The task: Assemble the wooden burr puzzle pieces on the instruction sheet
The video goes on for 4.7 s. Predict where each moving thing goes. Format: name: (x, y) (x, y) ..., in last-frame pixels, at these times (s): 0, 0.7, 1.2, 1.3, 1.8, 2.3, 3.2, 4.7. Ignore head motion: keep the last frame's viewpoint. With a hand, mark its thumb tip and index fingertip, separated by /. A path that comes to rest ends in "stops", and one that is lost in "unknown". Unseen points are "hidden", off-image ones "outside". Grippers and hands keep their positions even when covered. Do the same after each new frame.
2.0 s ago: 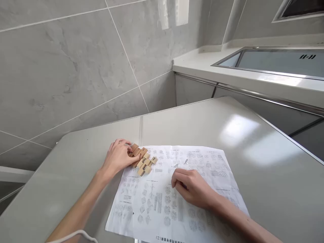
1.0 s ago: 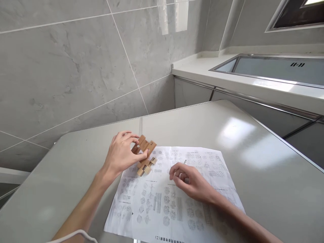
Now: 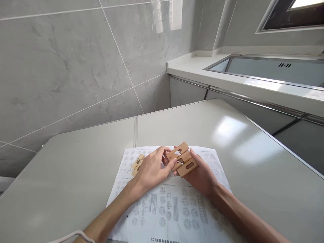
dark wooden slotted plank: (178, 151) (180, 150) (181, 154) (185, 157) (187, 156) (188, 156) (190, 155) (180, 166)
dark wooden notched plank: (181, 160) (182, 159) (180, 163) (175, 164) (169, 171) (175, 186) (183, 178) (170, 168)
dark wooden slotted plank: (187, 167) (188, 167) (191, 167) (191, 167) (184, 186) (185, 185) (183, 186) hidden
left hand: (175, 159)/(172, 155) (176, 160)/(167, 154) (179, 164)/(170, 156) (177, 167)/(170, 157) (161, 171)/(158, 164) (169, 193)/(171, 178) (186, 186)/(190, 179) (166, 166)/(169, 177)
right hand: (189, 147)/(175, 148) (188, 148)/(178, 147) (188, 149)/(181, 152) (188, 148)/(181, 153) (188, 146)/(187, 151) (190, 145)/(187, 151) (193, 145)/(188, 152) (179, 164)/(173, 153)

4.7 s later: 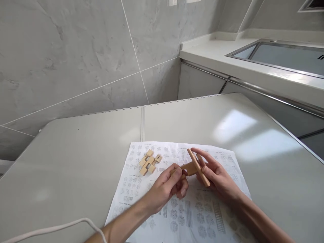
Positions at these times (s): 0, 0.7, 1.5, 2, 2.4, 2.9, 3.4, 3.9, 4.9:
dark wooden slotted plank: (198, 167) (196, 168) (192, 173) (190, 167) (189, 166) (186, 164) (182, 163) (179, 159) (183, 164)
dark wooden notched plank: (186, 169) (186, 170) (190, 170) (189, 164) (188, 164) (184, 162) (182, 165) (178, 163) (184, 168)
dark wooden slotted plank: hidden (200, 164) (202, 165) (203, 162) (203, 162) (207, 164) (209, 159) (204, 154) (200, 170)
left hand: (183, 168)/(184, 179) (180, 166)/(181, 179) (184, 169)/(183, 181) (184, 168)/(195, 173) (185, 170)/(196, 174) (182, 168)/(191, 172) (179, 166)/(188, 177) (176, 163)/(186, 170) (184, 169)/(193, 181)
right hand: (199, 166)/(188, 151) (199, 173)/(187, 151) (194, 177)/(180, 176) (197, 167)/(201, 185) (195, 167)/(203, 187) (202, 153)/(191, 161) (208, 151)/(205, 162) (204, 155)/(198, 154) (201, 170)/(194, 169)

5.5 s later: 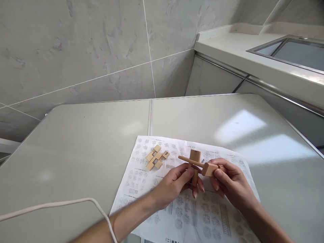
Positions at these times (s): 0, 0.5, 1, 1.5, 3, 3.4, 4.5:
dark wooden slotted plank: (192, 162) (193, 163) (189, 161) (186, 160) (188, 165) (201, 159) (232, 145)
dark wooden notched plank: (194, 165) (196, 168) (194, 168) (193, 170) (197, 174) (194, 159) (231, 146)
dark wooden slotted plank: (210, 169) (208, 172) (205, 167) (197, 162) (201, 166) (197, 165) (230, 139)
left hand: (195, 167)/(205, 177) (197, 170)/(209, 180) (192, 167)/(208, 176) (192, 166)/(201, 180) (199, 182)/(200, 201) (192, 170)/(194, 193) (198, 175)/(194, 190)
right hand: (211, 169)/(206, 168) (210, 172)/(205, 171) (213, 165)/(204, 165) (207, 164)/(200, 162) (202, 170)/(199, 175) (204, 167)/(213, 184) (231, 148)/(231, 150)

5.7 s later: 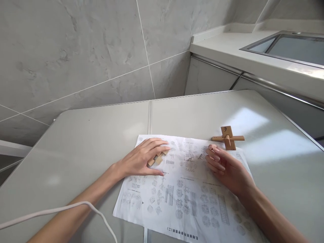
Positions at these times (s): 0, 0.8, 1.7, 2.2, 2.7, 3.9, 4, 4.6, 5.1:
light wooden notched block marked 1: hidden hidden (180, 164) (175, 156) (178, 159) (177, 157) (178, 157) (180, 168) (183, 172)
light wooden notched block marked 3: (161, 157) (191, 165) (196, 166) (199, 161) (197, 151) (194, 156) (190, 158) (186, 166) (184, 164)
left hand: (165, 176)/(171, 150) (206, 173)/(192, 159) (191, 185)/(185, 157) (184, 175)/(179, 146) (187, 176)/(182, 152) (184, 174)/(179, 145) (184, 175)/(181, 146) (186, 183)/(185, 152) (186, 185)/(189, 156)
right hand: (212, 148)/(218, 158) (211, 148)/(215, 158) (193, 171)/(197, 169) (197, 169)/(202, 167) (204, 158)/(202, 155) (201, 161)/(198, 161) (199, 163)/(196, 164) (193, 167)/(192, 164) (193, 165)/(194, 165)

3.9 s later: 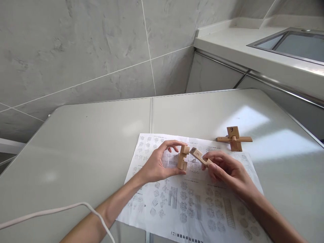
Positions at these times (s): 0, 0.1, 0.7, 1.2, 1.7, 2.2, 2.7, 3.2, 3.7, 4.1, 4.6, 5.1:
light wooden notched block marked 1: (183, 158) (184, 159) (186, 171) (189, 175) (189, 175) (189, 175) (189, 175) (181, 156) (184, 158) (185, 162) (189, 172) (190, 173)
light wooden notched block marked 2: hidden hidden hidden hidden hidden hidden hidden hidden (186, 176) (198, 168) (197, 171) (197, 172)
light wooden notched block marked 3: (200, 157) (195, 159) (191, 168) (189, 165) (189, 166) (189, 166) (189, 166) (182, 150) (185, 152) (186, 154) (188, 163) (188, 164)
left hand: (189, 176)/(184, 145) (189, 177)/(186, 146) (191, 186)/(191, 152) (191, 188)/(194, 157) (190, 186)/(194, 158) (189, 186)/(193, 160) (189, 186)/(193, 161) (187, 175)/(179, 143) (188, 176)/(181, 143) (190, 179)/(184, 147) (193, 186)/(191, 155) (192, 187)/(194, 157)
right hand: (207, 163)/(203, 162) (205, 165)/(201, 165) (199, 169)/(197, 166) (199, 167)/(198, 166) (198, 167)/(198, 166) (197, 167)/(197, 166) (197, 166)/(197, 166) (193, 173)/(190, 167) (191, 176)/(185, 170) (200, 170)/(197, 163) (200, 170)/(196, 163) (199, 172)/(195, 166)

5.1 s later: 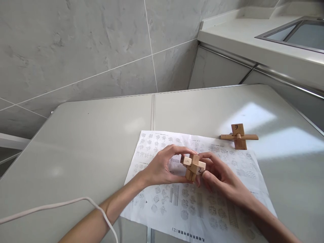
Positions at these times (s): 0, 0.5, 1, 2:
light wooden notched block marked 1: (192, 171) (191, 169) (206, 148) (219, 138)
light wooden notched block marked 2: (199, 169) (197, 169) (211, 147) (223, 138)
light wooden notched block marked 3: (189, 162) (186, 163) (202, 144) (214, 139)
left hand: (194, 185)/(196, 155) (192, 182)/(194, 153) (194, 176)/(190, 144) (189, 164)/(187, 144)
right hand: (201, 170)/(196, 163) (199, 167)/(195, 177) (213, 150)/(207, 164) (224, 144)/(222, 144)

